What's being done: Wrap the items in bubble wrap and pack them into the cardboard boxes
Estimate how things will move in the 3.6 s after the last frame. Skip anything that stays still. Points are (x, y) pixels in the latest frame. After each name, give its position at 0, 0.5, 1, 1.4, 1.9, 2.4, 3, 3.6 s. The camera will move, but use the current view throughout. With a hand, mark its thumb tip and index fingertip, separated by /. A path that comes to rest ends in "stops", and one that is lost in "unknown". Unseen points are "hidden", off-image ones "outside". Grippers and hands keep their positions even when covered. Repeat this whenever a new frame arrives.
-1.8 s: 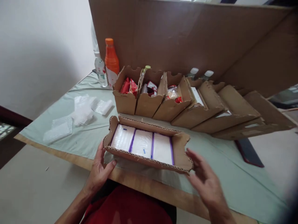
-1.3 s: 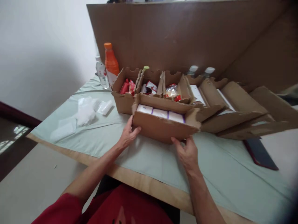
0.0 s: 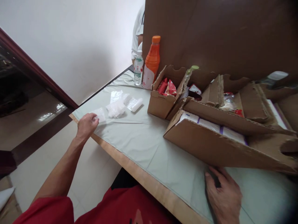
long bubble wrap sheet: (97, 117) (162, 165) (165, 169) (175, 175) (180, 174) (180, 176) (180, 175) (183, 184)
left hand: (97, 119)/(97, 117) (187, 218)/(198, 197) (148, 159)/(151, 151) (156, 152)/(158, 153) (168, 176)/(178, 166) (168, 179)/(173, 164) (163, 166)/(169, 159) (169, 165)/(165, 155)
right hand: (208, 173)/(207, 168) (204, 184)/(199, 171) (181, 169)/(188, 157) (206, 182)/(206, 167) (180, 171)/(176, 157) (192, 185)/(199, 171) (207, 181)/(207, 174) (222, 203)/(230, 192)

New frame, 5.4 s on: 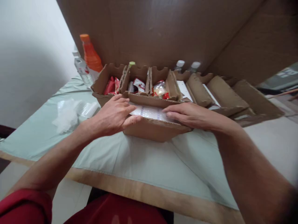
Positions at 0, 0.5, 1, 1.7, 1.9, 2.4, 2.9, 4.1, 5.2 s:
cardboard box of white and purple packs: (154, 121) (154, 121) (154, 121) (154, 121) (153, 119) (131, 135) (109, 138) (87, 93) (87, 93)
folded bubble wrap piece: (88, 110) (93, 107) (76, 117) (67, 121) stops
left hand: (143, 120)/(134, 120) (96, 113)/(95, 105) (73, 127)/(77, 125) (103, 132)/(101, 117) (130, 127)/(124, 111) (109, 147)/(104, 135) (82, 164)/(68, 149) (86, 118)/(71, 108) (96, 130)/(95, 124)

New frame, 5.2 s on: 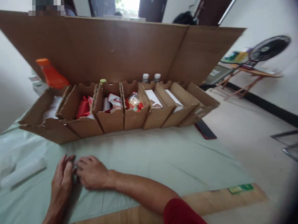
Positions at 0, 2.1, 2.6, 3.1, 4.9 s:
left hand: (71, 162)/(70, 153) (135, 154)/(136, 151) (136, 156)/(137, 152) (135, 155)/(136, 151) (126, 166)/(116, 153)
right hand: (77, 178)/(78, 174) (184, 106)/(183, 103) (184, 95)/(185, 94) unknown

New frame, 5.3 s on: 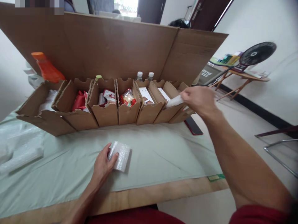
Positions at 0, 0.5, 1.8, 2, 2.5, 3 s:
square bubble wrap piece: (119, 156) (102, 157) (107, 153) stops
narrow curled bubble wrap piece: hidden hidden (145, 105) (157, 101) (133, 149) (133, 149)
left hand: (116, 154)/(110, 145) (102, 153)/(99, 147) (108, 155)/(101, 144) (107, 155)/(98, 143) (105, 157)/(97, 145) (103, 155)/(98, 145)

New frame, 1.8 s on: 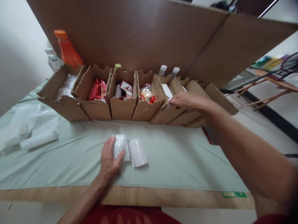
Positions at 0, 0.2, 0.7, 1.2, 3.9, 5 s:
square bubble wrap piece: (121, 147) (118, 147) (119, 149) (118, 148) (107, 147) (108, 143)
narrow curled bubble wrap piece: (169, 104) (194, 104) (148, 149) stops
left hand: (121, 150)/(115, 137) (120, 149)/(113, 136) (119, 151)/(111, 138) (116, 149)/(112, 138) (125, 159)/(127, 146) (120, 156)/(112, 144)
right hand: (169, 96)/(177, 105) (202, 106)/(193, 105) (167, 146)/(160, 138) unknown

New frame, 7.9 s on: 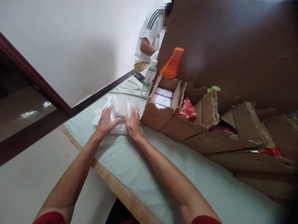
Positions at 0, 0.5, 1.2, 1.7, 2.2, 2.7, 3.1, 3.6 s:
long bubble wrap sheet: (133, 111) (137, 113) (137, 113) (137, 113) (137, 113) (140, 125) (130, 129) (101, 135)
square bubble wrap piece: (112, 109) (109, 107) (102, 117) (95, 120) (86, 123) (85, 130) hidden hidden
left hand: (120, 118)/(112, 105) (116, 115)/(106, 101) (93, 110)/(95, 105) (87, 117)/(84, 111) (91, 123)/(79, 114) (136, 122)/(135, 120) (106, 118)/(106, 121) (101, 132)/(93, 122)
right hand: (124, 116)/(130, 107) (123, 123)/(132, 110) (122, 129)/(127, 115) (137, 138)/(141, 125) (156, 164)/(159, 148) (182, 184)/(181, 172) (179, 184)/(175, 174) (178, 183)/(175, 174)

